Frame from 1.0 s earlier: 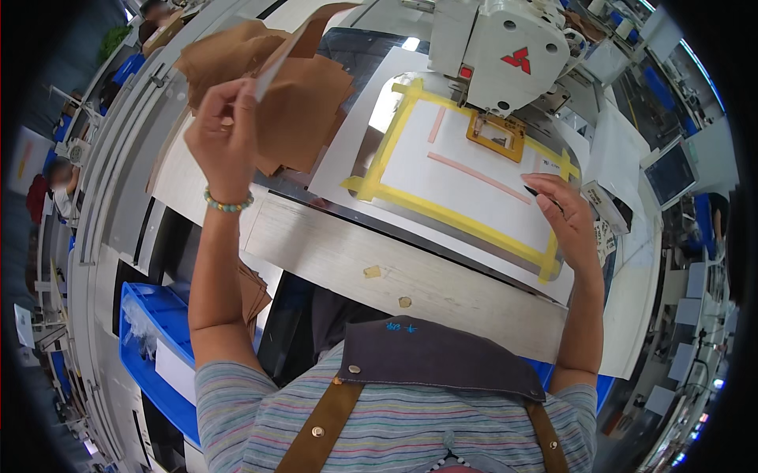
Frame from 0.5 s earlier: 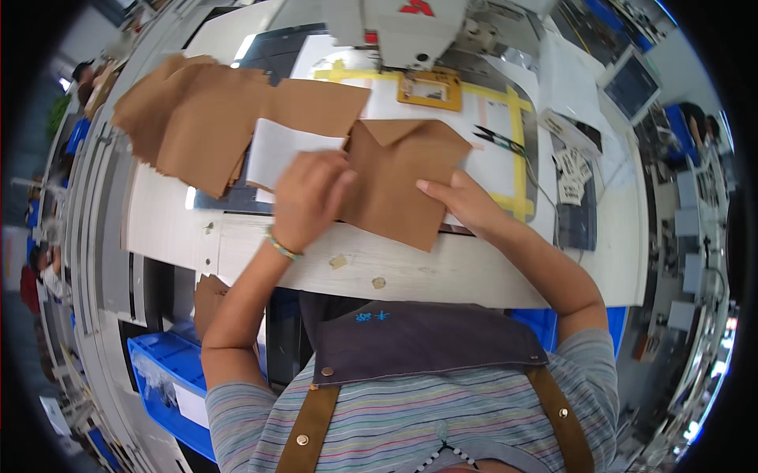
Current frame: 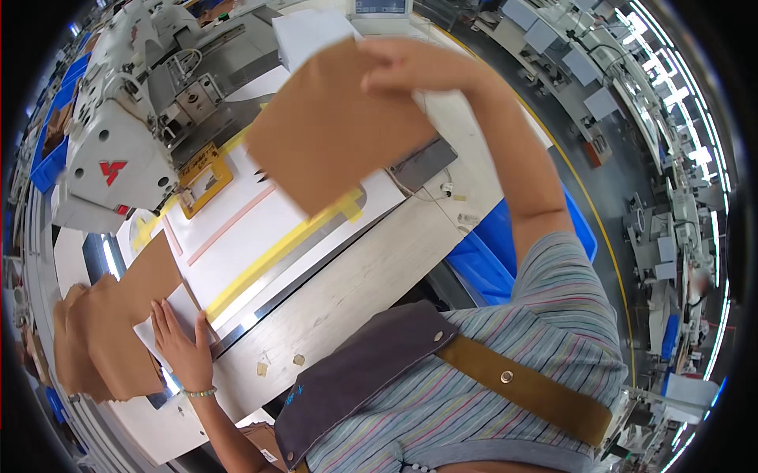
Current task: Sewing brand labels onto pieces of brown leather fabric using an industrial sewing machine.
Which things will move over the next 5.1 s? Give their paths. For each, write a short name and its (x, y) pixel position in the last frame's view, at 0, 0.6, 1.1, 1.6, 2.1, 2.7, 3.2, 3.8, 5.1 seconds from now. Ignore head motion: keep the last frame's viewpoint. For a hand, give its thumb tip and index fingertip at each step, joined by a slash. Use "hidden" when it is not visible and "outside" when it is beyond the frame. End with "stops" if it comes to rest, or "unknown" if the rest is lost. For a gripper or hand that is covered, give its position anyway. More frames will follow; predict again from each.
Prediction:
brown leather piece: (335, 124) (439, 52) stops
brown leather piece with white backing: (156, 290) (146, 292) (133, 307) (183, 301) (162, 263) (177, 235) (177, 231) (199, 203) (211, 201)
black thread snips: (263, 175) (263, 175) (263, 175) (263, 175) (281, 169) (254, 196) (251, 231) (265, 214) (287, 212)
left hand: (195, 318)/(162, 302) (167, 324)/(156, 305) (126, 355)/(103, 347) (220, 363)/(199, 334) (206, 285)/(178, 260) (214, 265)/(192, 236) (212, 281)/(189, 254) (239, 238)/(222, 204) (208, 272)/(193, 245)
right hand: (364, 79)/(346, 60) (464, 60)/(463, 60) (394, 93)/(381, 83) (335, 177)/(317, 166) (324, 164)/(301, 152) (281, 196)/(262, 197) (258, 216)/(234, 213) (275, 204)/(247, 193) (297, 201)/(267, 190)

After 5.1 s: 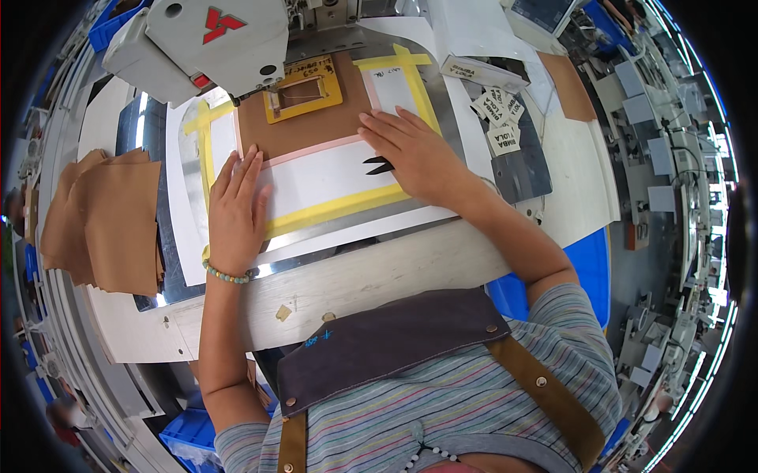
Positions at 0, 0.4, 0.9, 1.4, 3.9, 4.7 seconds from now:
black thread snips: (384, 164) (393, 156) (392, 162) (394, 166) (399, 72) (304, 122)
white brand label: hidden hidden hidden hidden (358, 94) (294, 98)
right hand: (391, 157)/(365, 131) (399, 150)/(377, 122) (394, 159)/(371, 129) (400, 156)/(377, 130) (372, 85)/(370, 79) (318, 114)/(312, 110)

